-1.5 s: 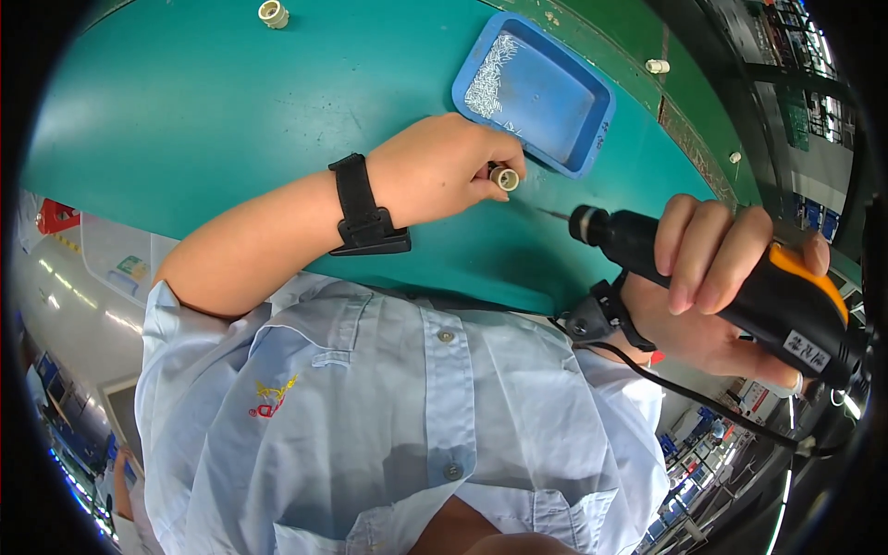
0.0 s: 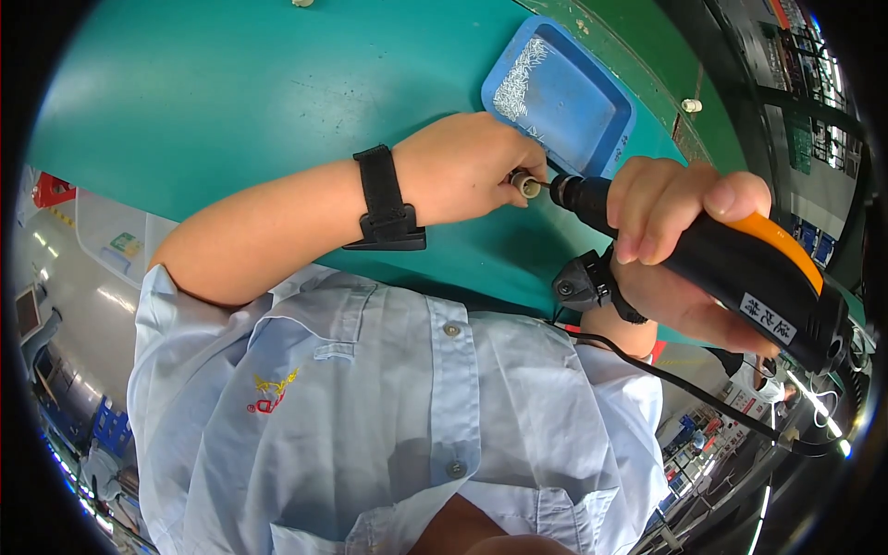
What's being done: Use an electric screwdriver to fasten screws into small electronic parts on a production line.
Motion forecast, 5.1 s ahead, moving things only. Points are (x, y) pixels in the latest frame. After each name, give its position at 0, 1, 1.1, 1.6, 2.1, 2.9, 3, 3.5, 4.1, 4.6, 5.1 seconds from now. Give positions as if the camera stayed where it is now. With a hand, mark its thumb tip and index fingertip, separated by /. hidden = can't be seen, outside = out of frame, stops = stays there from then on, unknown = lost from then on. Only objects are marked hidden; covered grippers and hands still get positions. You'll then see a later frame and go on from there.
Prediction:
black and orange electric screwdriver: (708, 257) (701, 248) (703, 255) (708, 293) (709, 307) (685, 267) (687, 272) (691, 273) (689, 255) (757, 263) (722, 122)
right hand: (762, 387)/(730, 194) (721, 311)/(700, 199) (738, 341)/(726, 188) (758, 427)/(815, 275) (734, 435)/(804, 308) (730, 399)/(708, 221) (729, 406)/(710, 228) (732, 421)/(731, 218) (726, 373)/(695, 226) (820, 338)/(823, 190) (705, 68)/(696, 50)

